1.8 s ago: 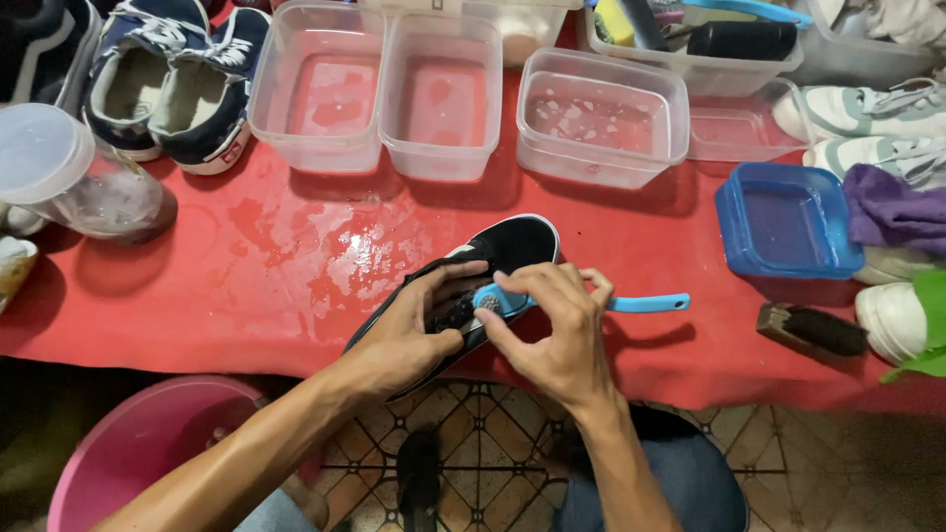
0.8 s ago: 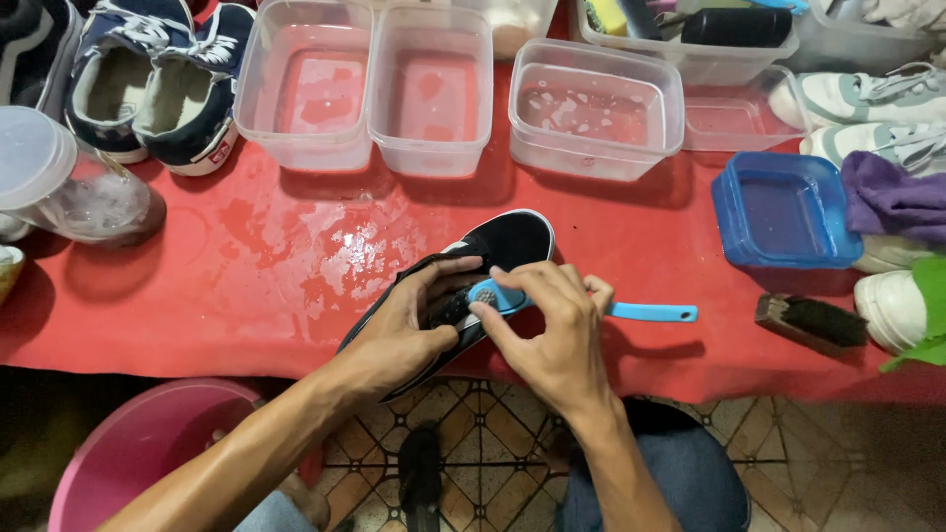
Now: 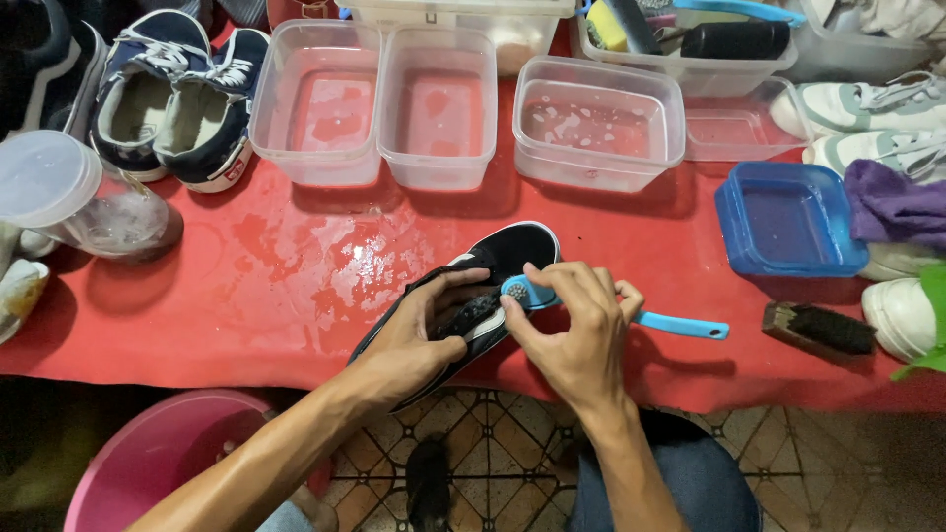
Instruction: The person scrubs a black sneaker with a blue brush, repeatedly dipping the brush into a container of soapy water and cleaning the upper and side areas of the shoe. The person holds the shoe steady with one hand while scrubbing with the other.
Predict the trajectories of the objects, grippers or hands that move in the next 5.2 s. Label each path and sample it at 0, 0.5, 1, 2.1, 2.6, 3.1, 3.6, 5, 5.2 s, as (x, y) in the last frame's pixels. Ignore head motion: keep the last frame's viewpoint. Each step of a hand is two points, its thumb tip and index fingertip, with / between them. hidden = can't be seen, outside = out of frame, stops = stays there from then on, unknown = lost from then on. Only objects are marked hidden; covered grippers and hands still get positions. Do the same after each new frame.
blue long-handled brush: (609, 312) (601, 306) (609, 310) (600, 309) (603, 313) (589, 314) (581, 323) (603, 300) (597, 298)
right hand: (507, 301)/(522, 275) (498, 309)/(513, 282) (504, 305)/(519, 278) (493, 314)/(503, 286) (494, 313)/(506, 283) (483, 323)/(493, 296) (469, 328)/(479, 302) (498, 321)/(515, 286) (494, 322)/(513, 289)

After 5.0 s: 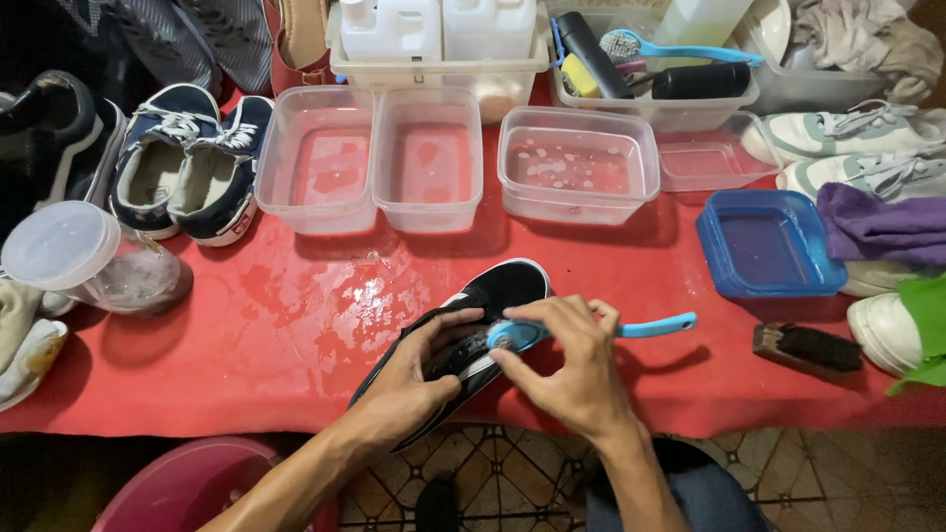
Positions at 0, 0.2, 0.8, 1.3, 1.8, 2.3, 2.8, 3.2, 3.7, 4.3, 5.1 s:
blue long-handled brush: (588, 331) (583, 329) (559, 338) (582, 329) (586, 331) (562, 340) (551, 342) (545, 347) (546, 345) (536, 350) (544, 347)
left hand: (450, 389)/(487, 315) (447, 389)/(485, 317) (453, 385)/(484, 314) (449, 388)/(486, 316) (448, 389)/(487, 317) (451, 386)/(486, 316) (447, 378)/(461, 312) (449, 378)/(464, 309) (447, 389)/(461, 313) stops
right hand: (490, 356)/(505, 322) (486, 357)/(503, 325) (468, 376)/(476, 351) (489, 353)/(499, 325) (490, 348)/(502, 323) (466, 366)/(472, 340) (458, 372)/(465, 343) (460, 380)/(465, 348) (453, 374)/(460, 343) (454, 384)/(459, 350) (457, 375)/(461, 342)

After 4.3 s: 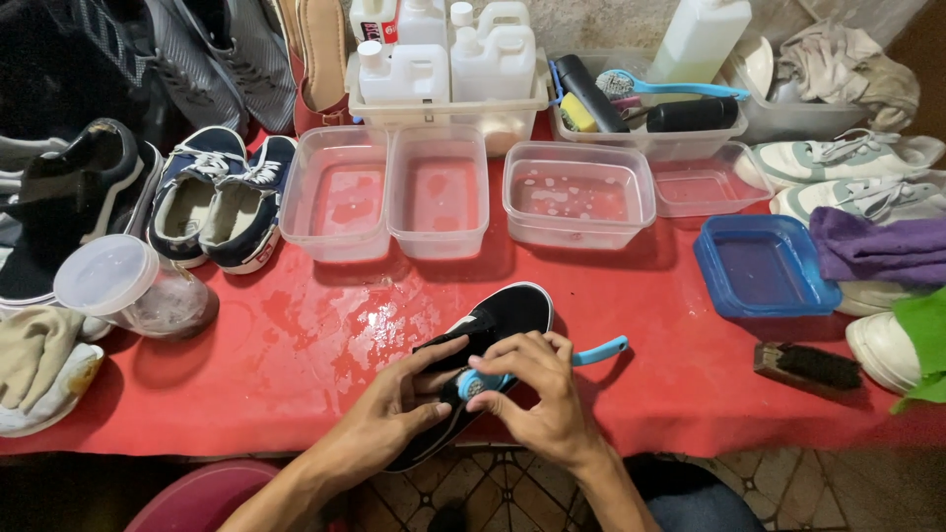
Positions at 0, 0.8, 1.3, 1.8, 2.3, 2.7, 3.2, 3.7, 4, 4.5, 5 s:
right hand: (466, 402)/(471, 369) (468, 392)/(473, 362) (445, 410)/(451, 381) (464, 391)/(471, 364) (450, 409)/(455, 377) (456, 399)/(460, 368) (447, 413)/(450, 381) (443, 412)/(448, 380) (443, 410)/(450, 378) (461, 389)/(470, 362) (459, 397)/(462, 366)

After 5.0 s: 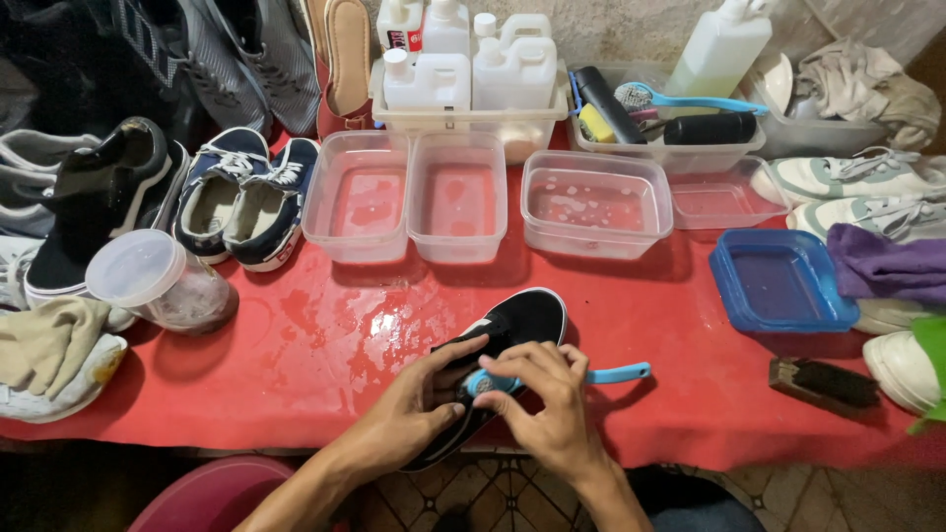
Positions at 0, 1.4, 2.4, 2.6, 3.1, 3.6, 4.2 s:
blue long-handled brush: (559, 380) (739, 370) (650, 303) (636, 285) (616, 218) (611, 208) (617, 226)
left hand: (459, 414)/(494, 338) (452, 395)/(468, 373) (451, 405)/(461, 374) (450, 408)/(452, 386) (443, 405)/(438, 401) (446, 404)/(442, 392) (469, 422)/(469, 411)
right hand: (476, 398)/(479, 368) (810, 359)/(771, 305) (642, 324)/(655, 327) (652, 325)/(653, 306) (661, 201)/(654, 210) (656, 198)/(639, 206) (645, 228)/(641, 220)

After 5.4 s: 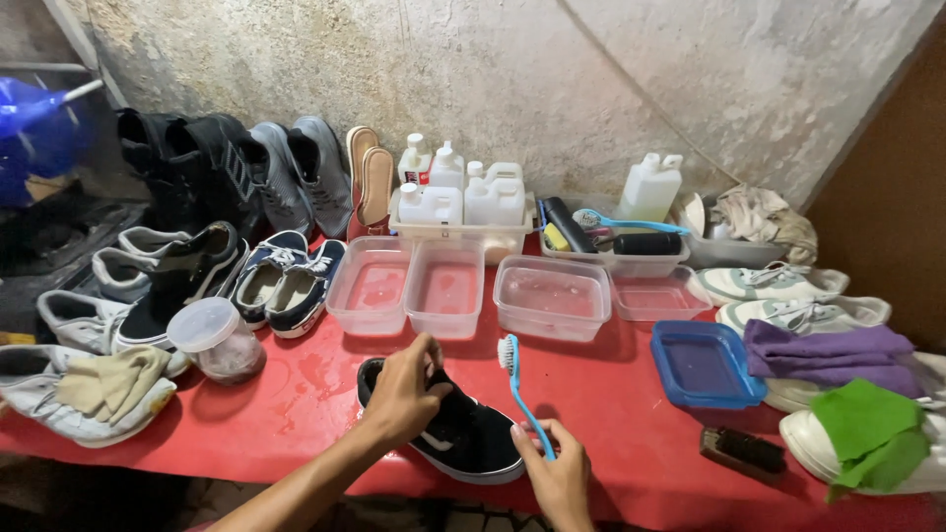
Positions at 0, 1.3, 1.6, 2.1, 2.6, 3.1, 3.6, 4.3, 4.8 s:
black sneaker with white stripe: (443, 424) (412, 439) (421, 438) (426, 440) (417, 440) (429, 435) (427, 430) (424, 429) (418, 431)
blue long-handled brush: (522, 399) (459, 400) (487, 426) (492, 429) (473, 427) (661, 372) (717, 372) (675, 400) (479, 496)
left hand: (447, 390)/(437, 369) (418, 435)/(433, 413) (427, 445)/(444, 416) (423, 447)/(452, 415) (476, 481)/(461, 427) (465, 424)/(461, 433) (454, 425)/(457, 406) (437, 399)/(454, 393) (418, 396)/(445, 396)
right hand: (516, 430)/(520, 434) (456, 444)/(455, 476) (485, 471)/(497, 499) (494, 463)/(502, 492) (470, 445)/(460, 458) (691, 402)/(681, 382) (756, 382)/(738, 377) (698, 428)/(687, 405) outside/(485, 503)

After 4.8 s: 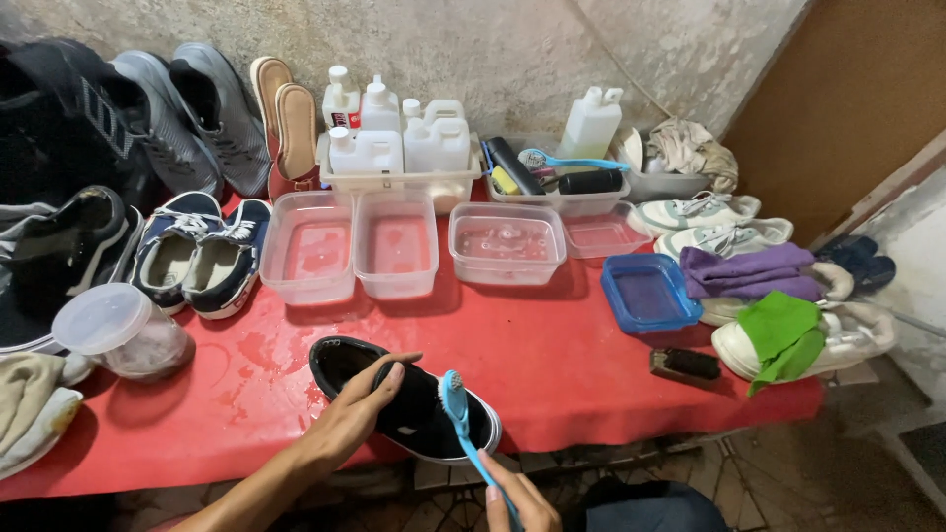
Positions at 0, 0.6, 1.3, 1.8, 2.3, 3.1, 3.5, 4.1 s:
black sneaker with white stripe: (404, 399) (408, 391) (408, 376) stops
blue long-handled brush: (471, 449) (440, 431) (426, 420) (427, 412) (434, 402) (424, 431) (431, 394) (431, 421)
left hand: (400, 365)/(425, 359) (404, 341)/(428, 346) (406, 330)/(426, 330) stops
right hand: (495, 488)/(478, 455) (448, 473)/(445, 435) (429, 464)/(426, 422) (430, 451)/(427, 413) (437, 449)/(436, 404) (430, 473)/(425, 430) (435, 427)/(430, 390) (444, 473)/(436, 421)

